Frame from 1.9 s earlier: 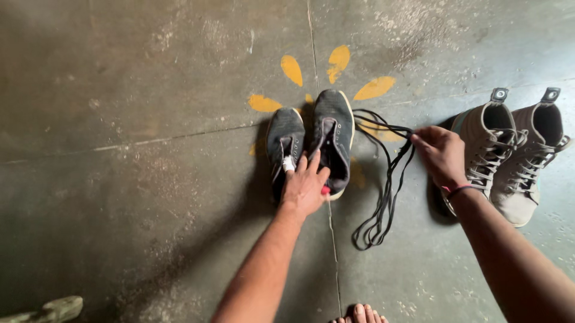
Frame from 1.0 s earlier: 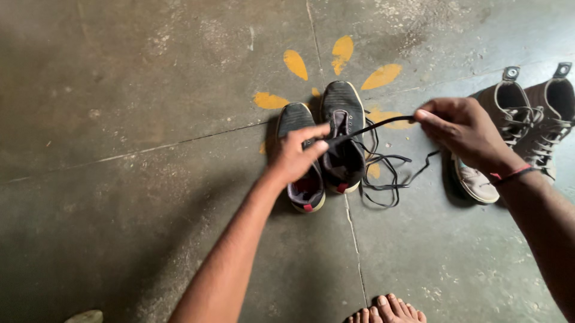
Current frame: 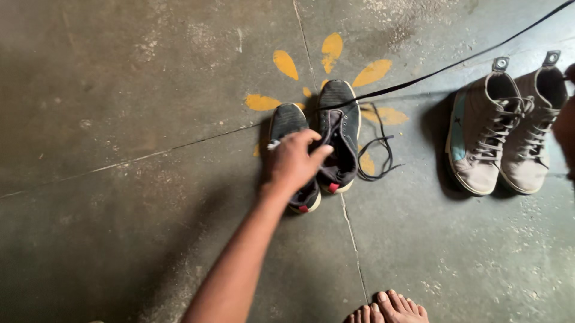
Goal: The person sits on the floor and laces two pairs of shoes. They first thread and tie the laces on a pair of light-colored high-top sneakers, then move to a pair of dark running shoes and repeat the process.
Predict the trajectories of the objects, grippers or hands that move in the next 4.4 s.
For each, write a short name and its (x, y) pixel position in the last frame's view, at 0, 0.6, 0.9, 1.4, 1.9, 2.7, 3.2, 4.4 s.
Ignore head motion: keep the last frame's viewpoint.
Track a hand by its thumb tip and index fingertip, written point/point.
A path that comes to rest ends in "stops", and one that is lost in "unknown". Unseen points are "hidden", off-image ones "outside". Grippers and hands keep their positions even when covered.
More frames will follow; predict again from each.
dark running shoe: (339, 135) (339, 135) (339, 135) (339, 135) (339, 135) (350, 144) (345, 166) (349, 168)
black shoelace: (431, 75) (393, 136) (391, 109) (421, 168) (408, 197) (398, 172) stops
left hand: (326, 149)/(315, 143) (364, 134)/(360, 140) (326, 92)/(335, 90) (393, 168)/(402, 167) (397, 185)/(394, 180) (352, 163)/(343, 147) (352, 163)/(347, 152) (348, 161)/(347, 160)
right hand: (377, 307)/(381, 293) (399, 156)/(399, 117) (433, 111)/(429, 125) (457, 164)/(453, 156) (375, 143)/(380, 141) (359, 144)/(363, 144) (360, 153)/(360, 149) (360, 158)/(357, 150)

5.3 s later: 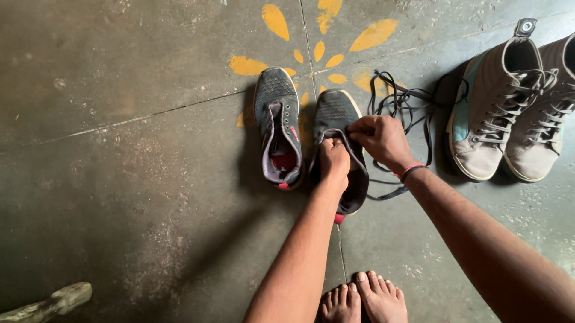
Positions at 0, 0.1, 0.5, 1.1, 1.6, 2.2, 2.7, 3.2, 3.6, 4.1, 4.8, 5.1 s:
dark running shoe: (341, 146) (340, 146) (343, 148) (346, 148) (350, 154) (340, 153) (350, 153) (346, 154) (347, 157) (351, 165) (345, 164) (358, 152)
black shoelace: (397, 144) (397, 144) (398, 139) (402, 137) (398, 152) (388, 153) (392, 155) (394, 140) (393, 137) (391, 133) (262, 166) (245, 158)
left hand: (337, 136)/(341, 136) (336, 137)/(341, 137) (345, 145)/(348, 145) (351, 145)/(352, 146) (350, 153)/(343, 153) (324, 138)/(322, 127) (344, 148)/(347, 141) (344, 151)/(348, 137) (345, 141)/(343, 135) (343, 141)/(345, 143) (351, 295)/(347, 284) (349, 294)/(345, 284)
right hand: (354, 136)/(353, 127) (353, 138)/(350, 128) (360, 145)/(359, 127) (365, 136)/(365, 133) (357, 125)/(358, 120) (358, 127)/(356, 120) (367, 138)/(368, 134) (358, 139)/(358, 137) (356, 147)/(362, 129) (369, 167)/(379, 156) (375, 162)/(380, 159) (379, 157)/(391, 141)

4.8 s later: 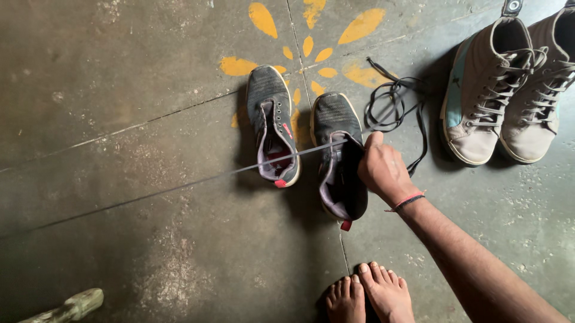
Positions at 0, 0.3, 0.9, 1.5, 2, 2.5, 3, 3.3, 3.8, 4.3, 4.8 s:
dark running shoe: (341, 157) (351, 144) (356, 144) (356, 144) (356, 144) (356, 144) (346, 141) (348, 140) stops
black shoelace: (261, 165) (244, 158) (246, 61) (364, 178) (377, 161) (378, 186) (369, 198) stops
left hand: (359, 286)/(354, 276) (356, 286)/(352, 276) (289, 242)/(290, 237) (345, 132)/(349, 125) (335, 153)/(335, 148) (319, 133)/(321, 130) (322, 149)/(327, 137) (317, 155)/(323, 145) (319, 156)/(324, 147) (330, 143)/(323, 122) (327, 145)/(327, 121)
right hand: (371, 152)/(376, 149) (373, 148)/(384, 130) (372, 176)/(360, 166) (359, 134)/(356, 115) (411, 81)/(410, 80) (363, 108)/(362, 109) (346, 149)/(347, 148) (338, 154)/(338, 148) (344, 146)/(343, 143) (340, 131)/(342, 125) (339, 130)/(339, 124)

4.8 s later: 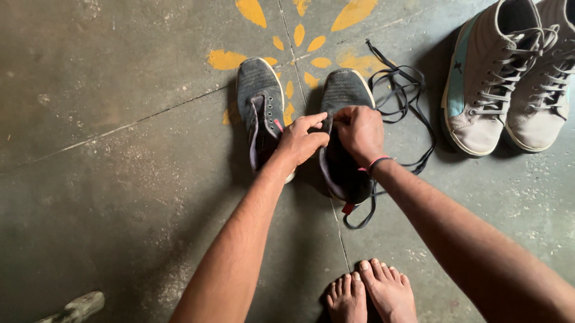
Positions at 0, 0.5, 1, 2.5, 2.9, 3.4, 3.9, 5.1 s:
dark running shoe: (346, 136) (347, 138) (345, 137) (306, 139) (313, 143) (346, 162) (350, 164) (333, 154)
black shoelace: (372, 194) (371, 195) (371, 196) (225, 110) (178, 132) (207, 159) (207, 167) (287, 129)
left hand: (324, 139)/(324, 113) (325, 128)/(321, 113) (315, 121)/(322, 113) (18, 90)/(13, 103) (329, 260)/(325, 256) (326, 262)/(320, 252) (325, 145)/(322, 142) (246, 119)/(258, 138)
right hand: (337, 122)/(336, 116) (337, 122)/(337, 116) (331, 125)/(334, 122) (359, 158)/(356, 112) (365, 161)/(358, 134) (378, 189)/(382, 149) (378, 163)/(368, 140) (346, 131)/(344, 119)

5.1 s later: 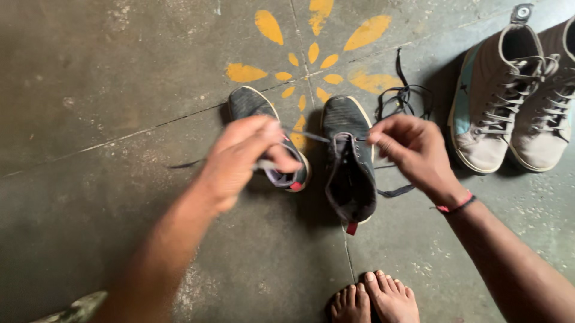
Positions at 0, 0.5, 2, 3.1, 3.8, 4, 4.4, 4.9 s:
dark running shoe: (349, 161) (349, 161) (349, 161) (351, 162) (344, 164) (338, 166) (340, 153) (329, 187)
black shoelace: (310, 136) (338, 108) (360, 126) (382, 125) (375, 134) (379, 129) (373, 121) (334, 160)
left hand: (276, 124)/(284, 142) (235, 54)/(245, 55) (352, 144)/(351, 142) (350, 158)/(348, 147) (336, 157)/(336, 157) (323, 147)/(324, 151) (332, 140)/(333, 138) (260, 238)/(260, 235)
right hand: (364, 140)/(362, 130) (445, 143)/(429, 153) (376, 183)/(377, 173) (361, 145)/(363, 145) (383, 116)/(389, 117) (359, 148)/(368, 142) (363, 154)/(370, 146) (378, 132)/(379, 129)

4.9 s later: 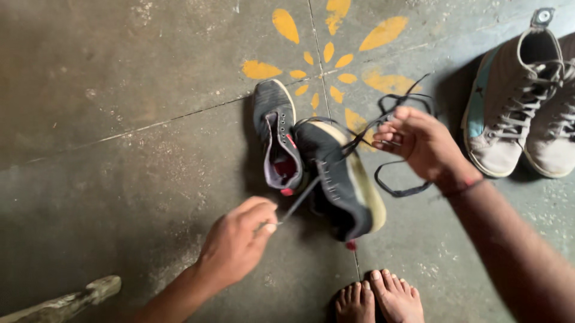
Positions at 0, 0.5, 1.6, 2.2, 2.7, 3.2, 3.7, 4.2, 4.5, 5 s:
dark running shoe: (340, 178) (328, 169) (352, 162) (367, 144) (367, 144) (367, 144) (367, 144) (363, 141) (358, 143) (357, 140)
black shoelace: (346, 151) (350, 146) (262, 180) (417, 143) (366, 172) (392, 184) (393, 181) (396, 175) (393, 176) (399, 131)
left hand: (270, 223)/(270, 220) (319, 185)/(324, 186) (371, 291)/(366, 281) (411, 105)/(397, 111) (337, 189)/(331, 189) (395, 273)/(398, 241) (348, 158)/(330, 146) (339, 149)/(334, 132) (335, 148)/(332, 131) (333, 149)/(329, 130)
right hand: (392, 126)/(392, 123) (320, 213)/(363, 145) (378, 179)/(398, 136) (431, 121)/(426, 101) (372, 296)/(374, 275) (398, 269)/(397, 256) (393, 144)/(394, 134) (400, 130)/(399, 128) (394, 133)/(395, 121) (395, 170)/(394, 153)

